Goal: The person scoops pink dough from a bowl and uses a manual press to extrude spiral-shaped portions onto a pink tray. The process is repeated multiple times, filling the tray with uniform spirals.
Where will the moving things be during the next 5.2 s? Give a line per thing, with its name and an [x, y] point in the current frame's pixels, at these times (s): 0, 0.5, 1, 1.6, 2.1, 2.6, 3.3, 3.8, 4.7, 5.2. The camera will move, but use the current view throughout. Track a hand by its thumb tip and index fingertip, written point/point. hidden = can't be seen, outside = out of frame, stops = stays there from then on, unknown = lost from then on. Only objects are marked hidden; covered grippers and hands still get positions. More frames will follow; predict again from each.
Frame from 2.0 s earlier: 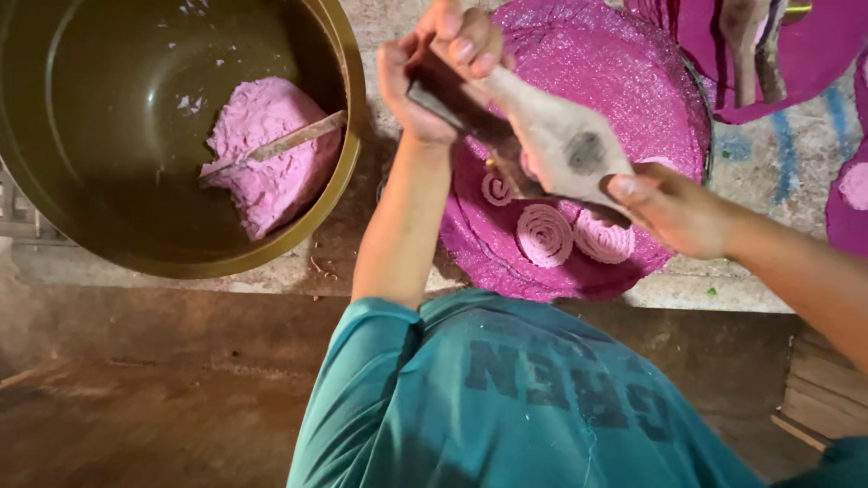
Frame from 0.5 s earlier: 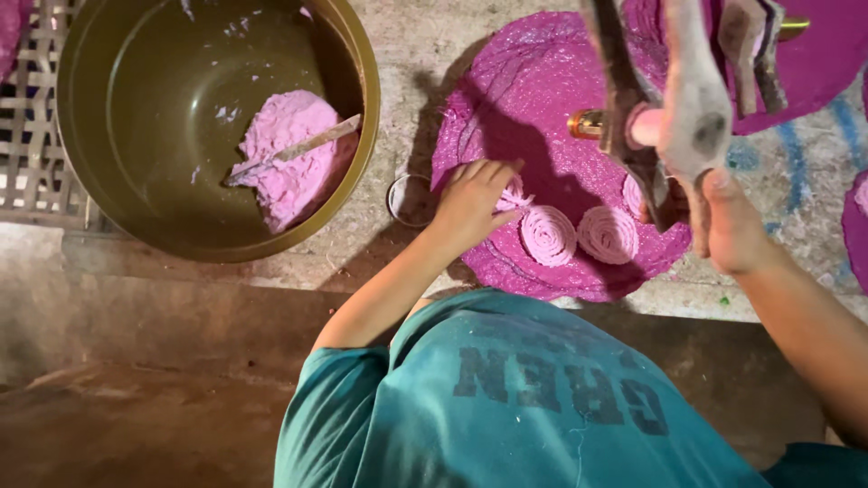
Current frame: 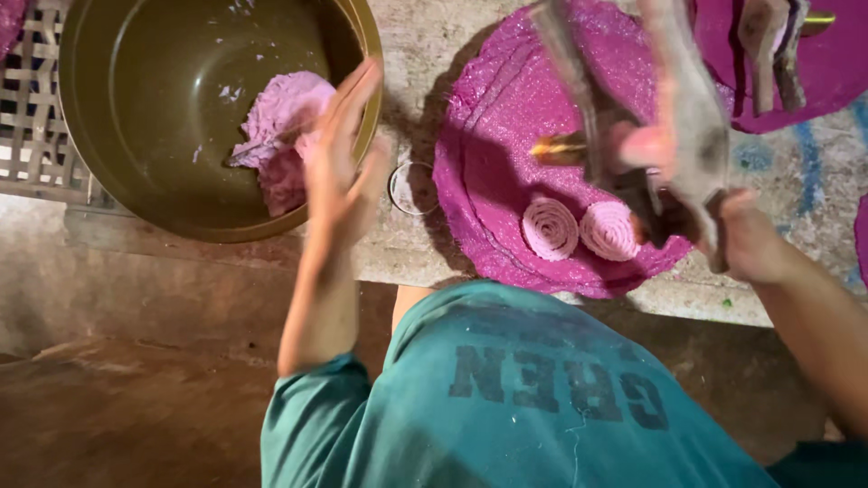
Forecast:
wooden press plunger with pale handles: [692, 136] [562, 140] [547, 144] [560, 150] [536, 126] [598, 109] [603, 151] [650, 149] [760, 192] [758, 206]
dark wooden press with brass barrel: [608, 146] [521, 158] [503, 167] [512, 176] [494, 147] [551, 136] [555, 175] [591, 169] [698, 179] [698, 190]
left hand: [388, 141]/[387, 75] [430, 53]/[459, 61] [395, 56]/[431, 65] [392, 55]/[435, 66] [378, 28]/[421, 40] [450, 22]/[488, 29] [469, 61]/[497, 71] [531, 149]/[561, 114] [555, 146]/[560, 136] [547, 140]/[550, 130]
right hand: [725, 185]/[653, 178] [607, 169]/[601, 199] [598, 177]/[597, 207] [621, 184]/[616, 221] [585, 158]/[587, 193] [640, 139]/[645, 186] [647, 178]/[654, 230] [703, 191]/[676, 222] [782, 252]/[687, 216] [767, 266]/[692, 221]

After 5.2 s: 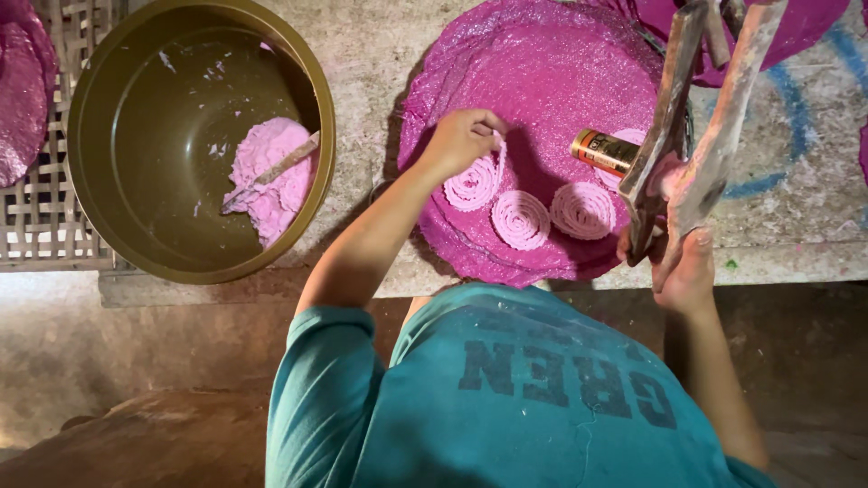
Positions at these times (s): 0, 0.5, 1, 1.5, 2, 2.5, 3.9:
wooden press plunger with pale handles: [701, 176] [685, 181] [693, 189] [753, 178] [732, 163] [684, 161] [478, 154]
dark wooden press with brass barrel: [640, 169] [628, 175] [636, 182] [690, 160] [670, 154] [624, 154] [455, 181]
left hand: [499, 143]/[502, 134] [478, 149]/[484, 143] [302, 95]/[291, 87] [443, 120]/[413, 75] [443, 192]/[426, 175] [495, 209]/[505, 175] [330, 105]/[367, 119]
right hand: [714, 236]/[647, 201] [698, 239]/[628, 213] [701, 251]/[636, 221] [762, 239]/[682, 199] [746, 225]/[672, 183] [701, 216]/[635, 190] [528, 163]/[550, 186]

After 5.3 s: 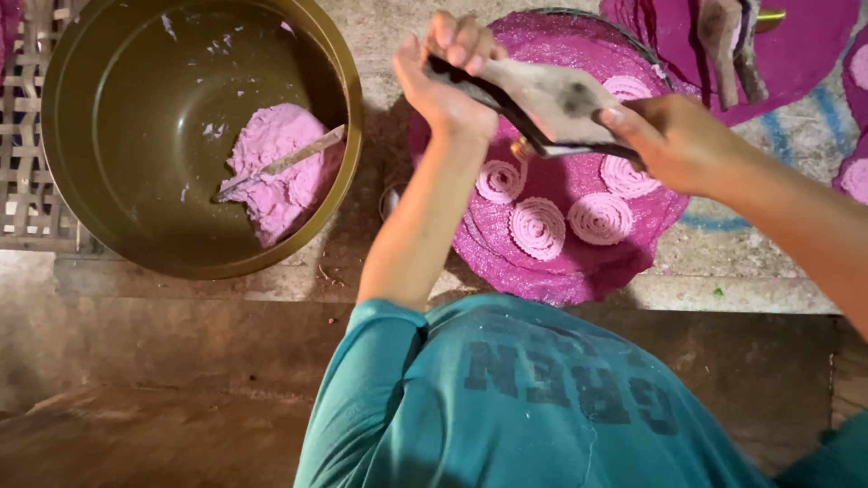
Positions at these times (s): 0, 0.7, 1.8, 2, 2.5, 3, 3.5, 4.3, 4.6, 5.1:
wooden press plunger with pale handles: [559, 100] [577, 100] [702, 137] [741, 179] [754, 197] [447, 467] [158, 392] [62, 133] [42, 132] [92, 123]
dark wooden press with brass barrel: [529, 131] [547, 130] [655, 141] [694, 175] [710, 186] [346, 424] outside [88, 228] [82, 219] [98, 226]
flat wooden spatula: [282, 163] [282, 163] [282, 163] [282, 163] [282, 163] [282, 163] [282, 163] [288, 181] [291, 189] [224, 191]
left hand: [408, 35]/[442, 52] [435, 30]/[464, 45] [491, 162]/[498, 150] [502, 178]/[505, 166] [475, 194]/[492, 162] [427, 445]/[438, 417] [188, 360]/[201, 343] [123, 194]/[62, 170] [106, 188]/[47, 166] [106, 193]/[53, 155]
right hand: [602, 116]/[619, 151] [619, 118]/[636, 143] [730, 193]/[669, 199] [764, 242]/[686, 220] [769, 262]/[701, 228] [501, 449]/[480, 355] [233, 364]/[241, 322] [248, 169]/[238, 151] [264, 201]/[261, 191] [173, 188]/[184, 180]

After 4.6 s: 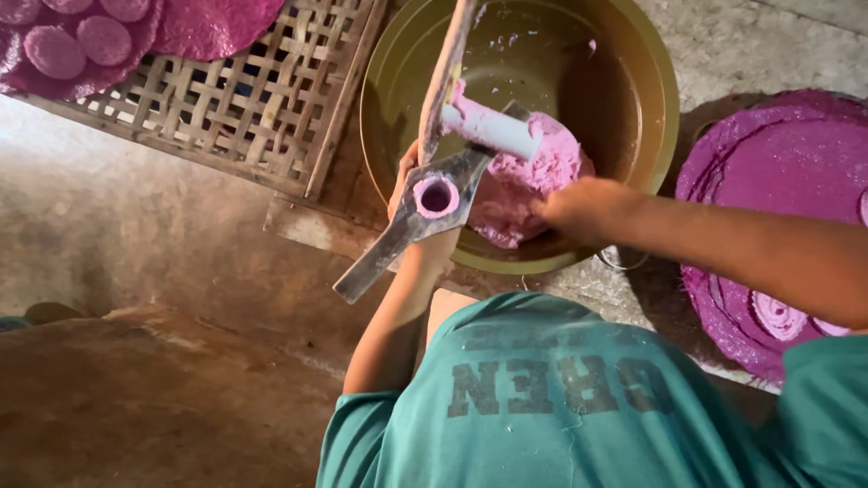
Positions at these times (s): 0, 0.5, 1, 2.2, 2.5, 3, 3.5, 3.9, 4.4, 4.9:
wooden press plunger with pale handles: [445, 108] [518, 120] [484, 110] [522, 115] [519, 89] [446, 27] [415, 9] outside [859, 392] outside
dark wooden press with brass barrel: [434, 198] [459, 212] [432, 193] [447, 190] [423, 199] [410, 167] [410, 138] [407, 138] [691, 302] [762, 339]
flat wooden spatula: [536, 207] [582, 211] [528, 190] [508, 185] [501, 167] [450, 98] [479, 146] [506, 192] [512, 205] [512, 205]
left hand: [468, 176]/[431, 141] [477, 182]/[465, 137] [466, 205]/[448, 150] [482, 194]/[469, 138] [448, 174]/[447, 116] [442, 140]/[411, 96] [435, 134]/[405, 81] [454, 157]/[443, 130] [716, 350]/[733, 315] [779, 375]/[789, 332]
right hand: [557, 221]/[543, 208] [644, 216]/[619, 204] [619, 218]/[604, 200] [529, 205]/[529, 195] [565, 198]/[565, 188] [516, 192]/[501, 133] [516, 183]/[506, 154] [550, 196]/[527, 157] [844, 410]/outside outside/[828, 371]

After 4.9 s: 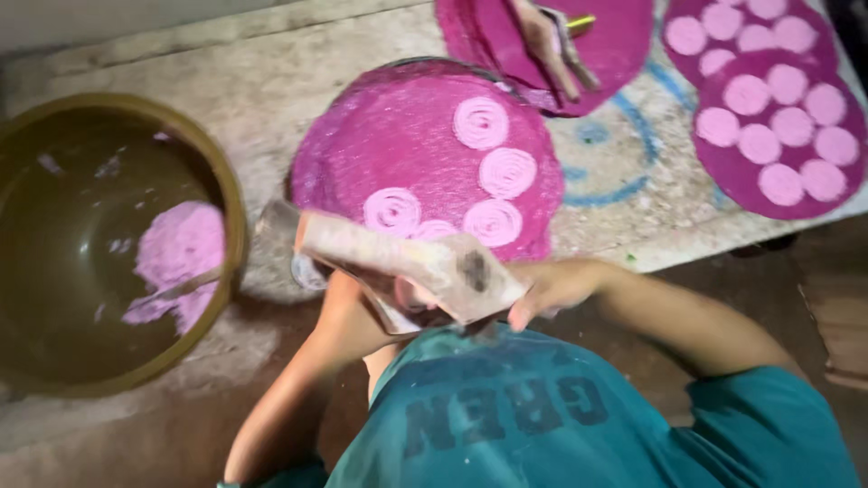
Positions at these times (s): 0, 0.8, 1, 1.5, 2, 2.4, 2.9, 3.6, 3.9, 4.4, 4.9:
wooden press plunger with pale handles: [454, 271] [604, 195] [563, 193] [477, 185] [452, 179] [462, 178] [455, 177] [479, 176] [512, 180] [552, 149] [451, 214]
dark wooden press with brass barrel: [396, 298] [527, 186] [495, 196] [433, 223] [425, 206] [424, 207] [418, 209] [442, 211] [463, 205] [497, 159] [411, 256]
round pink mesh tray: [427, 187] [428, 195] [437, 202] [414, 206] stops
small pink dough spiral: hidden hidden hidden hidden [386, 214] [386, 214] [386, 214] [386, 214] [416, 221] [388, 224] hidden
left hand: [429, 319]/[415, 279] [313, 200]/[300, 171] [327, 151]/[317, 119] [344, 146]/[369, 120] [314, 130]/[339, 127] [308, 125]/[335, 121] [304, 127]/[330, 122] [336, 123]/[367, 117] [405, 178]/[426, 175] [387, 232]/[392, 210] [266, 169]/[336, 124]
right hand: [498, 334]/[454, 295] [562, 290]/[534, 219] [570, 261]/[516, 226] [528, 211]/[496, 242] [494, 207]/[512, 243] [508, 204]/[528, 247] [506, 202]/[518, 247] [536, 207]/[543, 252] [557, 213]/[537, 248] [565, 198]/[525, 182] [511, 219]/[486, 259]

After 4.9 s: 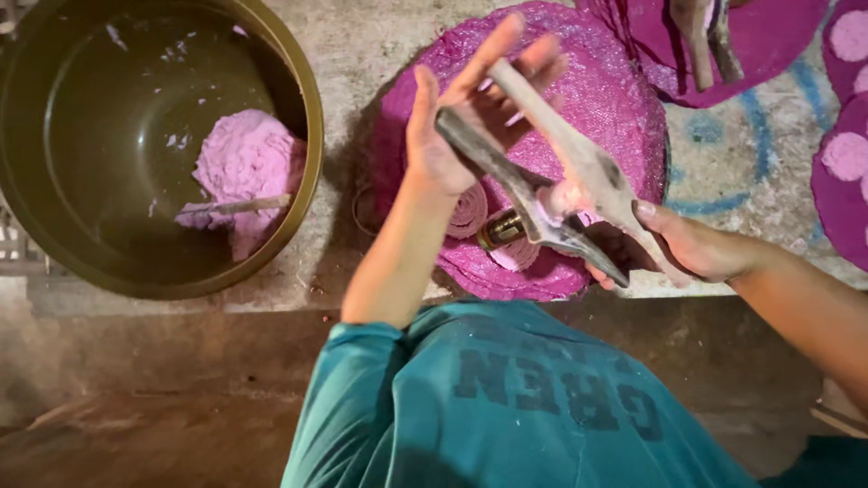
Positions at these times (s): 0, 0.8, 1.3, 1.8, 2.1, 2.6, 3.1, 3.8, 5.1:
wooden press plunger with pale handles: [594, 176] [557, 137] [560, 134] [562, 108] [602, 141] [558, 109] [640, 111] [727, 126] [816, 196]
dark wooden press with brass barrel: [532, 213] [510, 163] [512, 156] [519, 134] [553, 170] [517, 134] [592, 135] [667, 136] [750, 183]
left hand: [412, 81]/[503, 40] [415, 40]/[447, 55] [413, 34]/[447, 48] [413, 2]/[452, 17] [458, 40]/[492, 56] [416, 4]/[456, 19] [516, 11]/[542, 26] [595, 161]/[603, 150] [274, 88]/[259, 74]
right hand: [648, 193]/[595, 229] [607, 168]/[609, 212] [609, 166]/[611, 209] [608, 144]/[617, 190] [648, 172]/[638, 223] [605, 143]/[603, 188] [681, 149]/[669, 191] [767, 178]/[711, 201] [805, 270]/[737, 208]

